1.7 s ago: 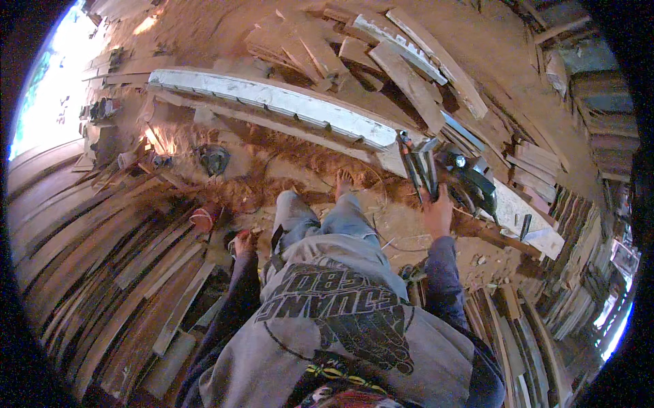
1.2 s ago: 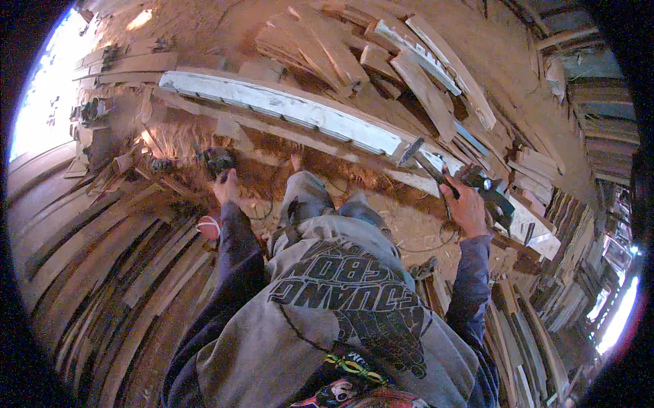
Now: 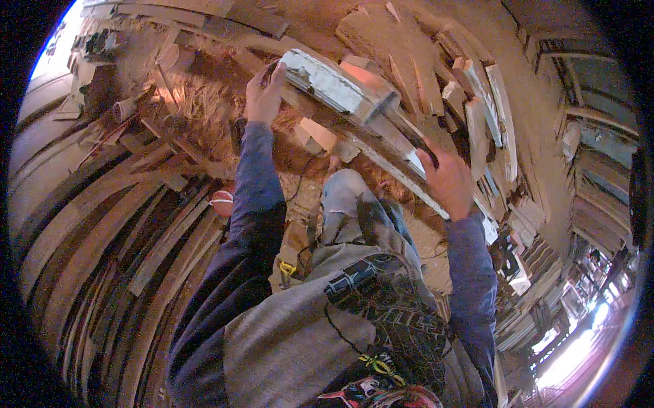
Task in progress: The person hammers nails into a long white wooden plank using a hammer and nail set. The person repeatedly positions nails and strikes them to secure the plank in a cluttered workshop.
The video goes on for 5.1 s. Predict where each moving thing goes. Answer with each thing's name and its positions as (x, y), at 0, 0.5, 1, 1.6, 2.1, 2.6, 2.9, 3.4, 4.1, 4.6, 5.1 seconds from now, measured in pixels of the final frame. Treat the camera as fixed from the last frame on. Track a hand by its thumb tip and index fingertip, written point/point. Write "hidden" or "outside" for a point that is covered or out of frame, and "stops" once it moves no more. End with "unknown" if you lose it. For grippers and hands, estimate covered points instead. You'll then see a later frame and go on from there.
hammer with wooden handle: (401, 122) (389, 116) (366, 105) (423, 153) (440, 136) (431, 98) (430, 94) (395, 94) (415, 94) (467, 101) (420, 115)
long white ribbed wooden plank: (388, 128) (381, 124) (383, 123) (405, 154) stops
thin metal nail set: (269, 73) (270, 73) (276, 81) (317, 63) (341, 67) (338, 72) (339, 73) (346, 73) (363, 71) (363, 71) (370, 70)
left hand: (282, 65)/(276, 65) (284, 66)/(284, 66) (294, 79)/(282, 67) (312, 59)/(315, 54) (338, 74)/(339, 65) (326, 75)/(330, 75) (327, 81)/(333, 79) (331, 76)/(337, 78) (348, 82)/(347, 79) (346, 83)/(343, 80) (353, 69)/(356, 59)
right hand: (419, 150)/(427, 141) (404, 141)/(415, 128) (380, 132)/(393, 122) (418, 184)/(426, 184) (436, 172)/(428, 160) (413, 149)/(420, 131) (413, 147)/(419, 128) (397, 137)/(402, 129) (427, 119)/(420, 120) (452, 121)/(436, 123) (418, 132)/(408, 136)

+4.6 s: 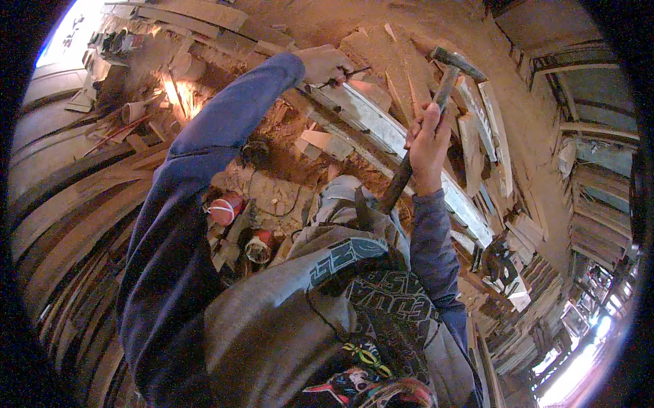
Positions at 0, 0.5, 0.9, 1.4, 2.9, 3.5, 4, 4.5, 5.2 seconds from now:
hammer with wooden handle: (445, 90) (404, 108) (412, 92) (431, 147) (329, 105) (365, 76) (342, 95) (352, 79) (351, 88)
long white ribbed wooden plank: (399, 137) (399, 137) (399, 137) (399, 137) (368, 122) (359, 115) (366, 109) (360, 112) (357, 108)
thin metal nail set: (355, 72) (362, 73) (358, 74) (276, 66) (282, 65) stops
left hand: (340, 83)/(337, 80) (347, 72)/(350, 64) (344, 81)/(341, 73) (285, 61)/(286, 61) (294, 63)/(285, 68) (293, 61)/(283, 64) (295, 61)/(285, 68) stops
right hand: (431, 108)/(419, 112) (403, 121)/(395, 128) (400, 103)/(392, 114) (432, 165)/(423, 173) (342, 122)/(354, 109) (354, 110)/(366, 102) (348, 116)/(366, 105) stops

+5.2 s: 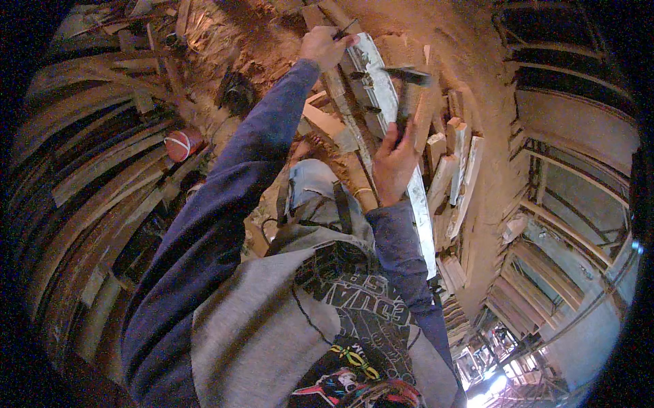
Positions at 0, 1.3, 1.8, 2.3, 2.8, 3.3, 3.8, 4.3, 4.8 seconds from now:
hammer with wooden handle: (405, 101) (395, 70) (384, 53) (428, 235) (391, 128) (426, 264) (416, 232) (421, 252) (419, 285)
long white ribbed wooden plank: (392, 118) (395, 118) (382, 125) (403, 159) (408, 190) (400, 181) (418, 210) (416, 219) (411, 212)
thin metal nail set: (343, 32) (340, 36) (332, 29) (335, 30) hidden hidden hidden (410, 181) (409, 172)
left hand: (358, 41)/(338, 41) (350, 38)/(337, 38) (338, 25)/(329, 35) (355, 52)/(334, 32) (344, 45)/(329, 24) (336, 38)/(323, 16) (376, 91)/(367, 73) (397, 195)/(418, 178) (390, 182)/(414, 167)
right hand: (387, 125)/(404, 118) (391, 90)/(399, 85) (385, 73)/(388, 74) (424, 245)/(425, 244) (391, 157)/(390, 156) (419, 272)/(419, 270) (411, 252)/(411, 245) (415, 270)/(414, 263) (412, 295)/(413, 292)

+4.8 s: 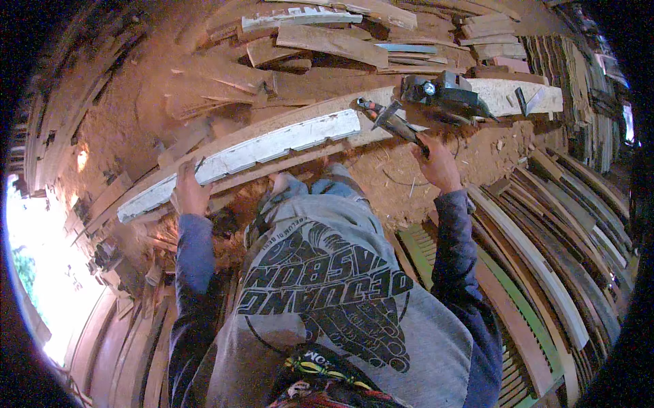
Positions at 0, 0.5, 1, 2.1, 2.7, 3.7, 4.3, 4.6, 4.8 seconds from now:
hammer with wooden handle: (403, 128) (414, 151) (383, 134) (338, 134) (348, 111) (244, 121) (218, 160) (182, 142) (193, 170)
long white ribbed wooden plank: (245, 155) (253, 157) (259, 147) (249, 153) (258, 148) (245, 146) stops
thin metal nail set: (198, 165) (201, 159) (203, 154) (212, 163) hidden hidden hidden hidden hidden
left hand: (209, 184)/(193, 160) (206, 180)/(201, 151) (215, 170)/(200, 147) (208, 186)/(201, 149) (216, 182)/(211, 146) (211, 214)/(194, 200) (213, 213)/(199, 197) (215, 214)/(202, 198) (203, 215)/(187, 203)
right hand: (410, 148)/(417, 138) (411, 167)/(410, 164) (388, 154)/(393, 146) (348, 154)/(356, 140) (358, 141)/(368, 128) (257, 150)/(262, 131) (230, 171)/(235, 149) (196, 166)/(202, 144) (201, 177)/(205, 158)

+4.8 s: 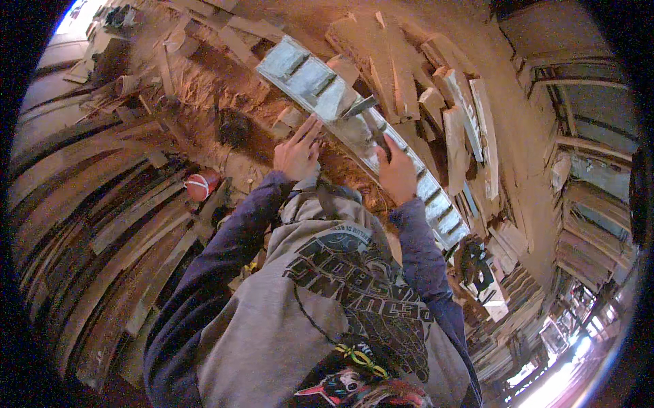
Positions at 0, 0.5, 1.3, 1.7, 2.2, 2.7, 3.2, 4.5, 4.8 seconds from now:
hammer with wooden handle: (372, 125) (351, 84) (337, 81) (332, 84) (409, 188) (452, 251) (458, 244) (461, 257) (441, 242)
long white ribbed wooden plank: (376, 135) (376, 135) (376, 135) (376, 135) (376, 135) (376, 135) (366, 144) (370, 145) (375, 147)
left hand: (317, 148)/(322, 125) (316, 151)/(319, 138) (312, 153)/(319, 140) (314, 152)/(319, 139) (302, 149)/(311, 141) (261, 72)/(243, 60) (247, 57)/(240, 51) (250, 33)/(239, 22) (271, 32)/(272, 24)
right hand: (378, 143)/(388, 134) (356, 105)/(370, 94) (338, 105)/(354, 95) (337, 105)/(352, 98) (409, 207)/(420, 202) (442, 255)/(441, 255) (450, 241)/(448, 242) (451, 265)/(450, 266) (436, 259)/(434, 257)

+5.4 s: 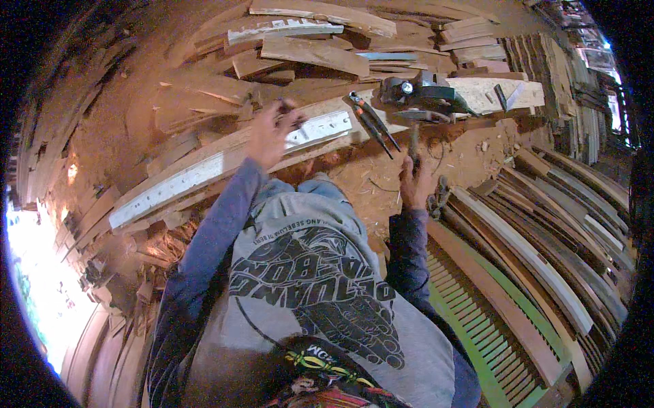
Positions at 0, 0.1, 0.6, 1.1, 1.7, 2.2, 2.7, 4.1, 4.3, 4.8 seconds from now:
hammer with wooden handle: (415, 138) (424, 140) (412, 154) (416, 143) (453, 138) (489, 153) (392, 137) (439, 142) (435, 155) (403, 136)
thin metal nail set: (286, 110) (311, 101) (350, 100) (350, 102) (353, 109) (355, 109) (355, 111) (377, 118) (376, 114) (355, 110)
left hand: (294, 110)/(295, 109) (324, 104)/(321, 102) (353, 100)/(354, 98) (350, 106)/(357, 99) (343, 113)/(369, 110) (345, 113)/(366, 110) (352, 114)/(368, 113) (365, 117)/(368, 117) (363, 119)/(370, 118) (346, 119)/(363, 114)
right hand: (406, 156)/(408, 155) (410, 160)/(410, 158) (408, 174)/(402, 170) (411, 167)/(408, 162) (438, 174)/(435, 159) (428, 164)/(426, 157) (403, 164)/(406, 163) (432, 166)/(423, 178) (426, 176)/(417, 188) (408, 163)/(410, 163)

